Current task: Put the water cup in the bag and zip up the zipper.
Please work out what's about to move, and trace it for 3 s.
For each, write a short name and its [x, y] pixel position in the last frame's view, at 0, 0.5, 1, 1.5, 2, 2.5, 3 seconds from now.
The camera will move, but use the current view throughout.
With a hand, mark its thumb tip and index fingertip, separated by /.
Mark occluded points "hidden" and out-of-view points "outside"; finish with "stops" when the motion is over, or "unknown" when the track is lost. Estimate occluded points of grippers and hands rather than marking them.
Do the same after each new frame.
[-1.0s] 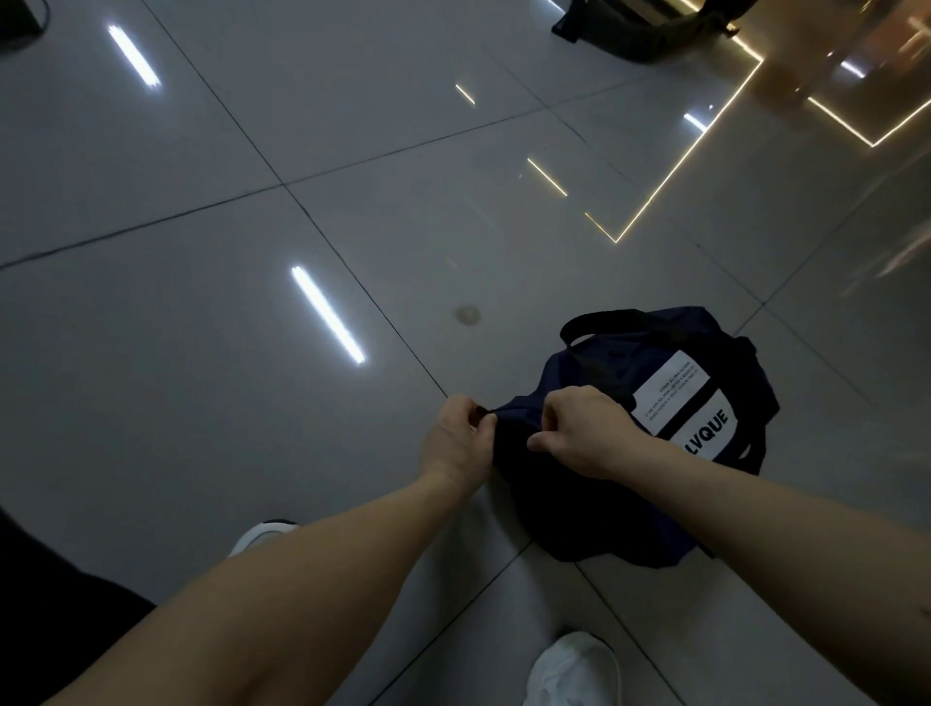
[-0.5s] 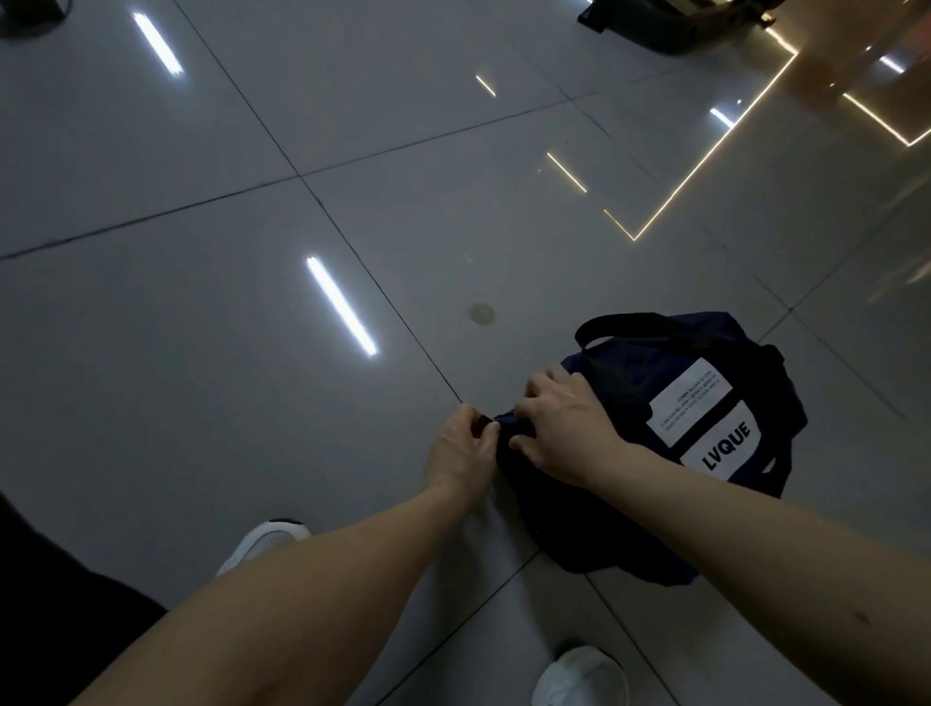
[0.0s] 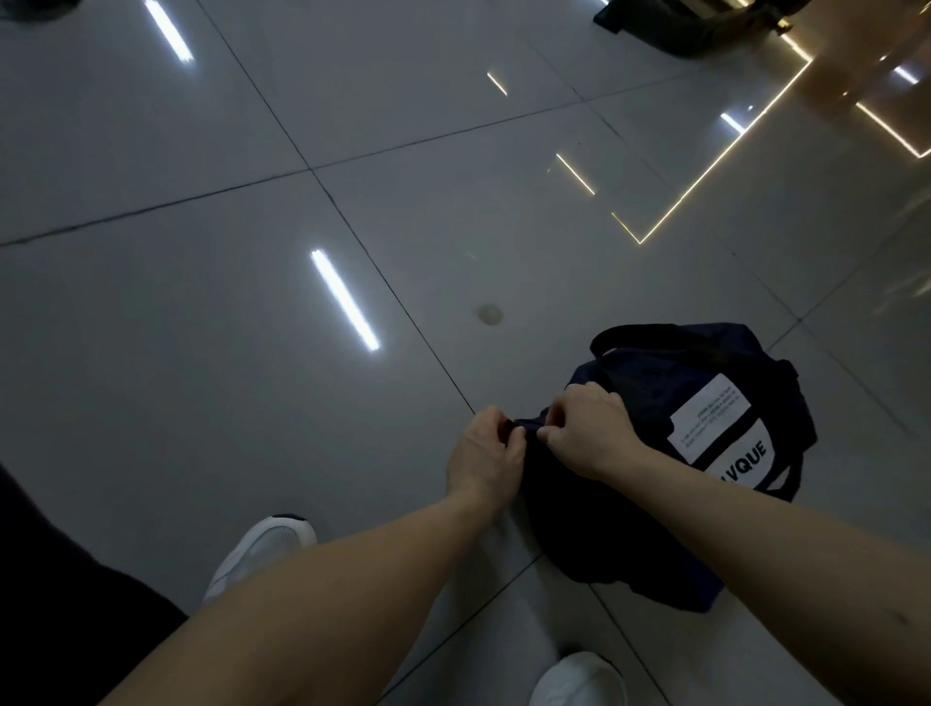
navy duffel bag with white labels: [669, 459] [663, 460] [669, 457] [663, 455] [634, 421] [735, 492] [815, 596]
left hand: [518, 425]/[511, 435] [499, 426]/[491, 434] [541, 408]/[515, 428] [584, 459]/[564, 459] [553, 323]/[537, 359] [641, 384]/[629, 402] [771, 447]/[727, 451]
right hand: [535, 423]/[549, 427] [536, 429]/[547, 441] [659, 372]/[645, 360] [758, 406]/[799, 430] [744, 406]/[753, 416] [916, 513]/[901, 559] outside

